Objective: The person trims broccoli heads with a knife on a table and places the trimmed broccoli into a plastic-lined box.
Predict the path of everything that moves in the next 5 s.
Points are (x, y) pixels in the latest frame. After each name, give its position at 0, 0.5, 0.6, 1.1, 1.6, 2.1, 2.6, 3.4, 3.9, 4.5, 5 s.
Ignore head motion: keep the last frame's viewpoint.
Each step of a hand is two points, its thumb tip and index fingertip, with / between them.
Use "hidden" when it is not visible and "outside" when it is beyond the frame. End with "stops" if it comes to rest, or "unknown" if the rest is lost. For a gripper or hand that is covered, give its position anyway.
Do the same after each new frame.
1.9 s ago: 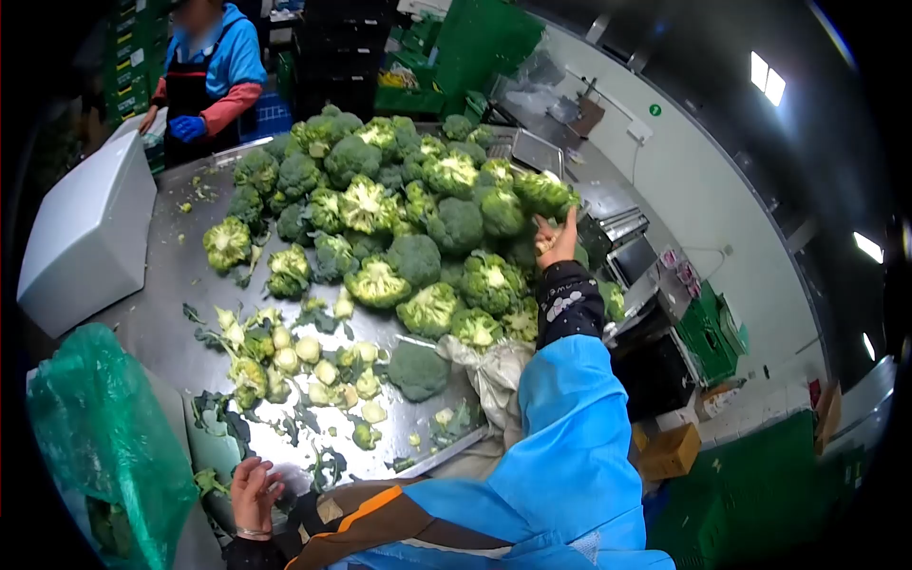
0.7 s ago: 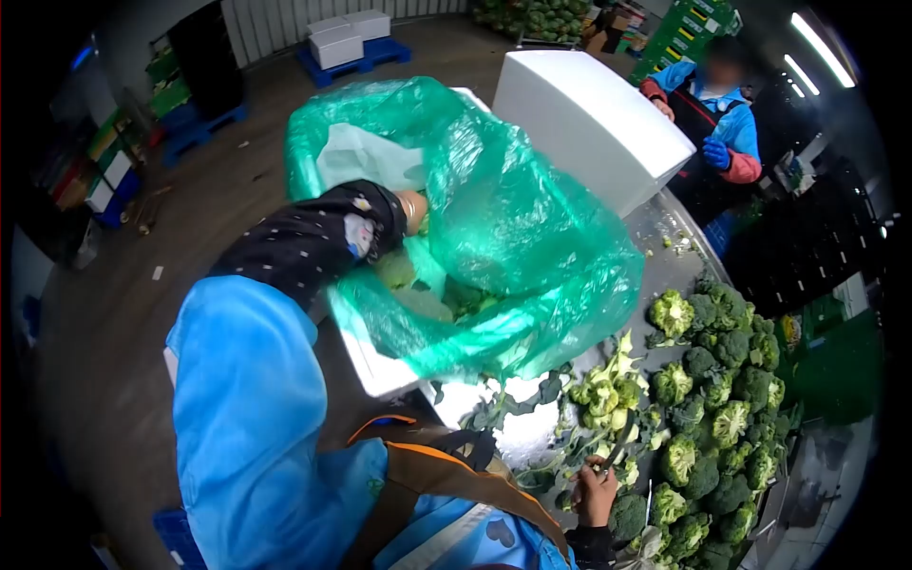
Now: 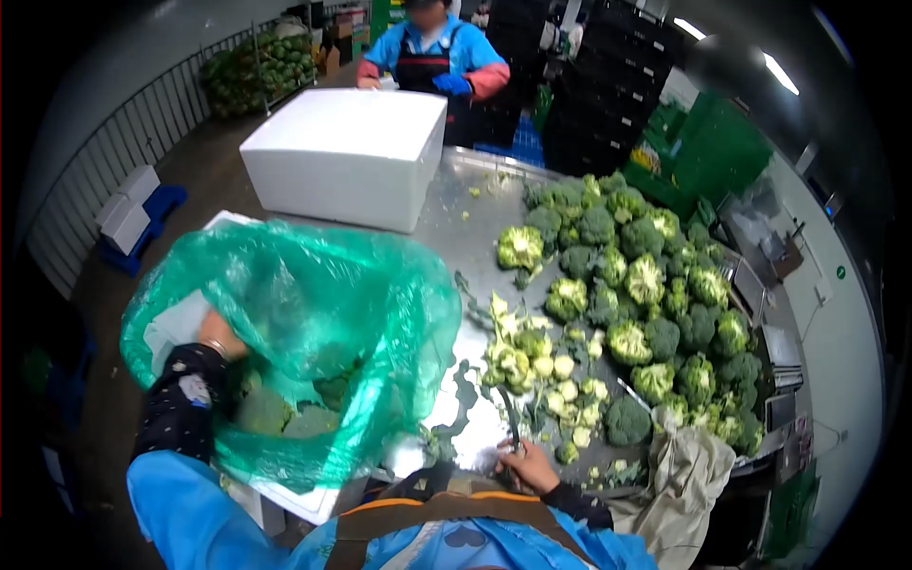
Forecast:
curved trimming knife: (512, 425) (554, 426) (552, 428) (526, 453) (524, 438) (534, 428) (559, 430) hidden hidden (541, 359) (573, 360)
broccoli head: (245, 373) (227, 502) (307, 502) (514, 423) (522, 407) (530, 405) (542, 428) (715, 336) (734, 303) hidden hidden
handful of broccoli florets: hidden hidden hidden hidden hidden hidden hidden hidden (511, 354) (495, 420) (476, 434)
left hand: (258, 331)/(249, 297) (228, 528)/(211, 485) (304, 543)/(282, 502) (507, 449)/(467, 420) (510, 437)/(478, 398) (522, 429)/(488, 395) (508, 459)/(496, 410) (533, 413)/(519, 391) (523, 367)/(509, 340) (475, 395)/(503, 393) (468, 408)/(497, 399)
right hand: (502, 457)/(502, 449) (547, 447)/(547, 438) (545, 447)/(546, 437) (544, 467)/(542, 455) (540, 456)/(540, 442) (542, 445)/(542, 435) (558, 439)/(546, 425) (731, 346)/(717, 347) (578, 347)/(585, 323) (525, 384)/(529, 365) (508, 395)/(504, 381)

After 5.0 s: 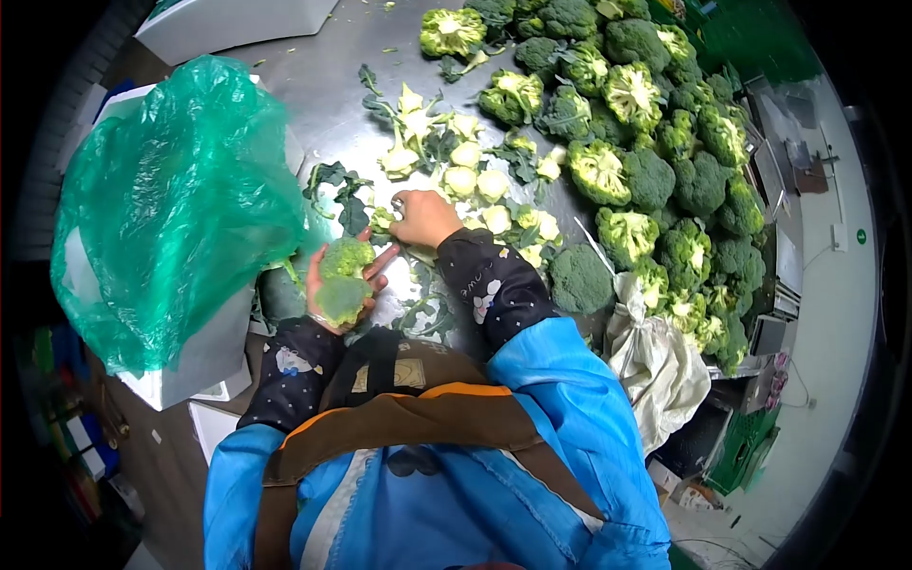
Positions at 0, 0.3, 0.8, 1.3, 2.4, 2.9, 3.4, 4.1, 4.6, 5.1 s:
curved trimming knife: (498, 179) (528, 183) (550, 266) (512, 291) (165, 417) (67, 284) (83, 117) (250, 264) (456, 292) (432, 331)
broccoli head: hidden hidden hidden (116, 266) (116, 266) (116, 266) (116, 228) (120, 236) (200, 347) (366, 282)
handful of broccoli florets: (343, 279) (343, 260) (370, 248) (308, 385) (103, 420) hidden hidden hidden hidden hidden
small broccoli floret: (492, 309) (492, 309) (496, 311) (501, 288) hidden hidden hidden hidden hidden hidden
green plastic box liner: (178, 211) (178, 211) (178, 211) (178, 211) (178, 211) (178, 211) (158, 212) (179, 212) stops
left hand: (325, 244)/(372, 229) (331, 218)/(369, 206) (390, 216)/(392, 214) (280, 366)/(310, 348) (90, 419)/(88, 411) (98, 275)/(95, 250) (123, 267)/(116, 257) (104, 238)/(92, 199) (205, 400)/(138, 280) (376, 312)/(319, 257)
right hand: (399, 223)/(398, 202) (524, 200)/(525, 177) (522, 313)/(531, 277) (487, 321)/(488, 293) (177, 437)/(167, 429) (86, 331)/(87, 307) (91, 172)/(97, 155) (243, 321)/(243, 303) (440, 322)/(443, 305) (437, 352)/(435, 336)

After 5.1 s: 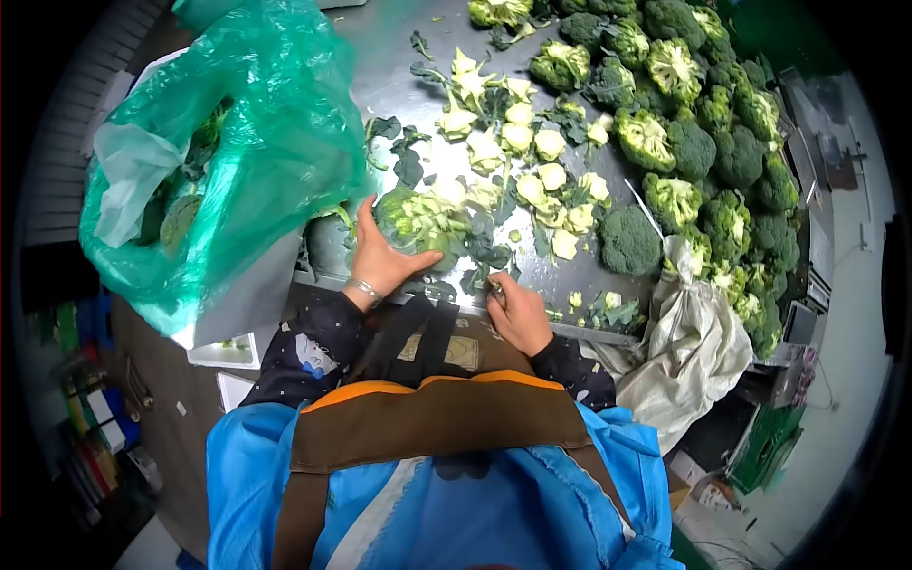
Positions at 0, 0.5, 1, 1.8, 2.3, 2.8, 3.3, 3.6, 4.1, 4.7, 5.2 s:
curved trimming knife: (489, 278) (468, 237) (514, 211) (469, 246) (481, 251) (474, 240) (476, 226) (501, 190) (494, 145) (505, 225) (463, 231)
broccoli head: (423, 225) (437, 213) (432, 219) (414, 207) (425, 213) (427, 213) (415, 208) (394, 208) (413, 215) (401, 210) (409, 206)
left hand: (433, 255)/(377, 199) (442, 249)/(397, 185) (437, 249)/(394, 186) (417, 238)/(380, 195) (422, 249)/(393, 206) (427, 245)/(393, 206) (428, 227)/(374, 201) (402, 228)/(358, 211) (404, 246)/(396, 173) (404, 236)/(379, 184) (410, 234)/(391, 179)
right hand: (493, 300)/(492, 283) (499, 266)/(502, 252) (522, 247)/(524, 233) (497, 281)/(497, 263) (500, 286)/(501, 272) (496, 263)/(497, 256) (471, 244)/(481, 225) (474, 232)/(479, 220) (462, 213)/(465, 186) (511, 248)/(504, 222) (490, 254)/(492, 249)

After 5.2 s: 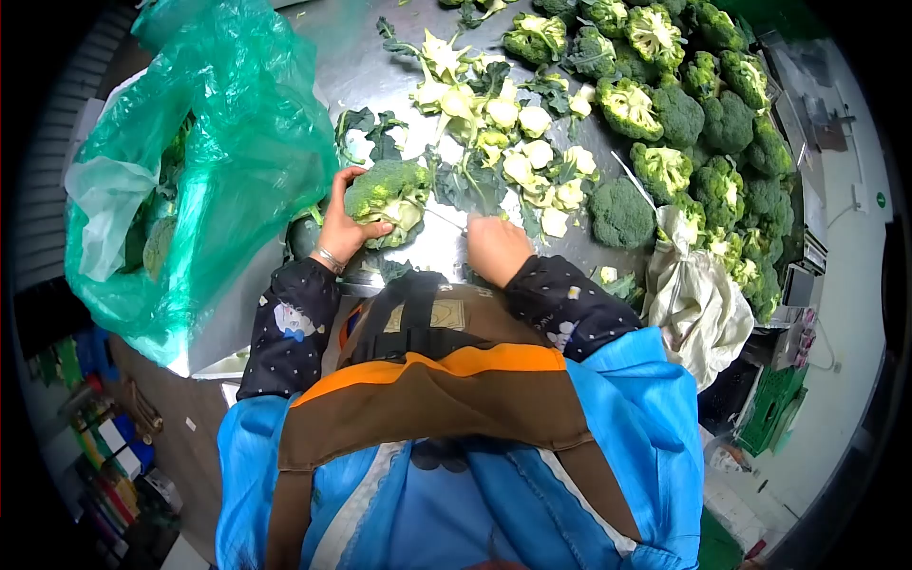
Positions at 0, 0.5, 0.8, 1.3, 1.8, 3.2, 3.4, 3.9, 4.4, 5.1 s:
curved trimming knife: (447, 219) (433, 220) (452, 209) (468, 220) (489, 220) (637, 177) (657, 177) (592, 119) (566, 85) (621, 125)
broccoli head: (389, 201) (383, 213) (372, 241) (411, 246) (362, 222) (727, 160) (711, 180) (711, 180) (711, 180) (587, 118)
handful of broccoli florets: hidden hidden hidden hidden hidden (408, 199) (465, 151) (390, 213) (320, 281) (338, 300)
left hand: (393, 228)/(367, 174) (389, 222)/(346, 204) (368, 247)/(336, 234) (394, 259)/(364, 207) (354, 222)/(319, 212) (417, 212)/(414, 173) (483, 129)/(474, 121) (478, 159)/(491, 137) (296, 270)/(310, 238) (320, 289)/(331, 266)
right hand: (478, 241)/(480, 235) (451, 247)/(449, 238) (458, 239)/(456, 230) (465, 246)/(460, 236) (491, 249)/(483, 240) (665, 152)/(662, 151) (673, 153)/(666, 141) (571, 160)/(568, 152) (555, 135)/(568, 107) (590, 132)/(609, 116)

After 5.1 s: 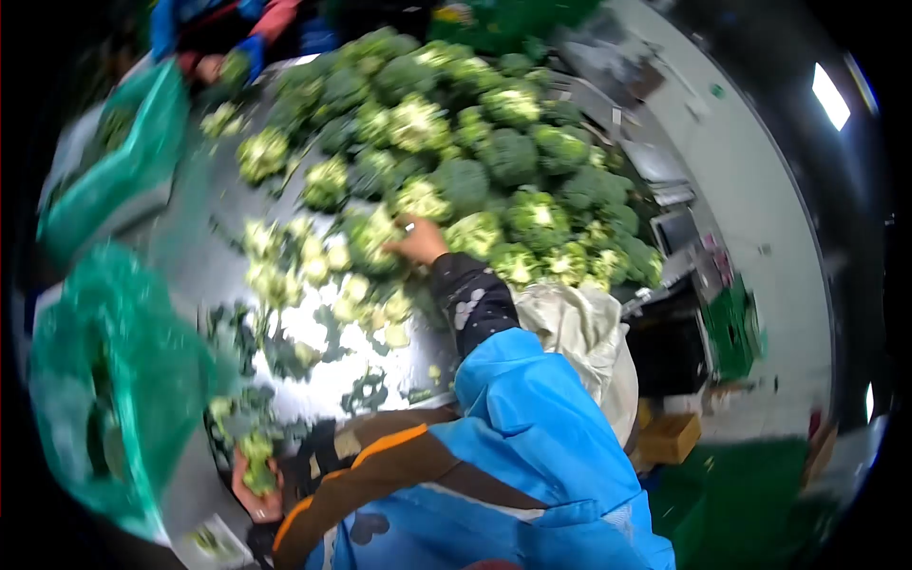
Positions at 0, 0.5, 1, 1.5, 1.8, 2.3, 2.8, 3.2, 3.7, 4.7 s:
curved trimming knife: (408, 227) (532, 157) (624, 116) (508, 149) (364, 213) (251, 370) (303, 352) (300, 401) (284, 402) (232, 339)
broccoli head: (375, 239) (449, 197) (605, 143) hidden hidden hidden hidden hidden hidden hidden
broccoli head: (103, 442) (103, 442) (103, 442) (103, 442) (103, 442) (131, 445) (80, 445) (255, 408) (256, 404) (242, 407)
handful of broccoli florets: (256, 463) (261, 451) (263, 465) (254, 549) (141, 561) hidden hidden hidden hidden hidden
left hand: (240, 458)/(242, 439) (252, 441)/(267, 432) (248, 460)/(248, 439) (238, 553)/(244, 539) unknown
right hand: (383, 249)/(398, 224) (456, 216)/(470, 188) (608, 150)/(623, 145) (573, 156)/(572, 138) (360, 242)/(359, 219) (266, 407)/(259, 389) (314, 398)/(313, 392) (331, 407)/(317, 398) (313, 404)/(311, 399) (254, 400)/(238, 360)

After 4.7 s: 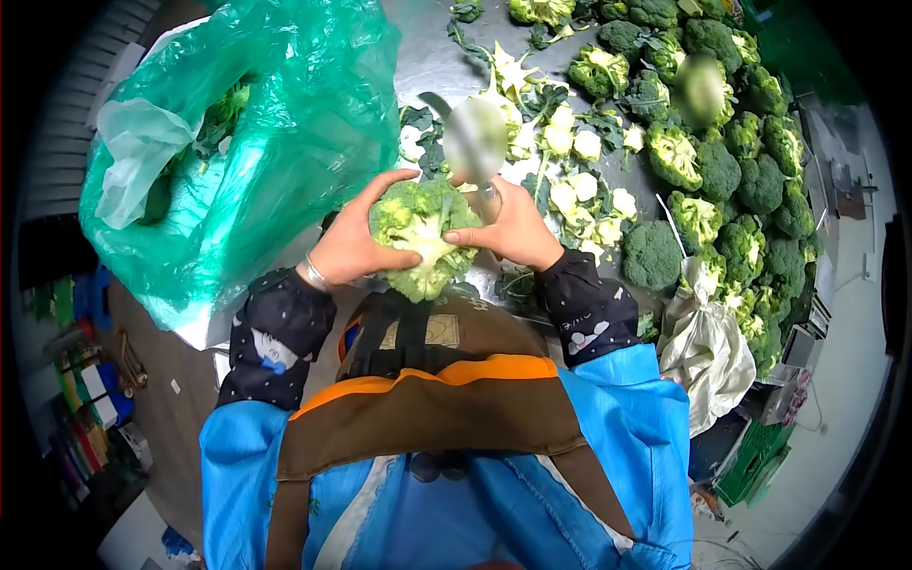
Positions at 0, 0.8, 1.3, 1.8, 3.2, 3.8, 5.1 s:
curved trimming knife: (467, 154) (484, 238) (458, 233) (455, 232) (503, 264) (478, 258) hidden
broccoli head: (423, 235) (413, 233) (414, 233) (413, 233) (414, 225) (414, 226) (665, 187)
left hand: (416, 258)/(419, 177) (408, 240)/(395, 189) (413, 238)/(399, 191) (413, 238)/(399, 190) (410, 237)/(388, 186) (413, 240)/(389, 188) (439, 209)/(455, 174)
right hand: (449, 237)/(455, 181) (495, 260)/(499, 262) (478, 256)/(488, 277) (478, 243)/(478, 274) (495, 278)/(498, 263) (491, 289)/(489, 276) (684, 216)/(655, 211)

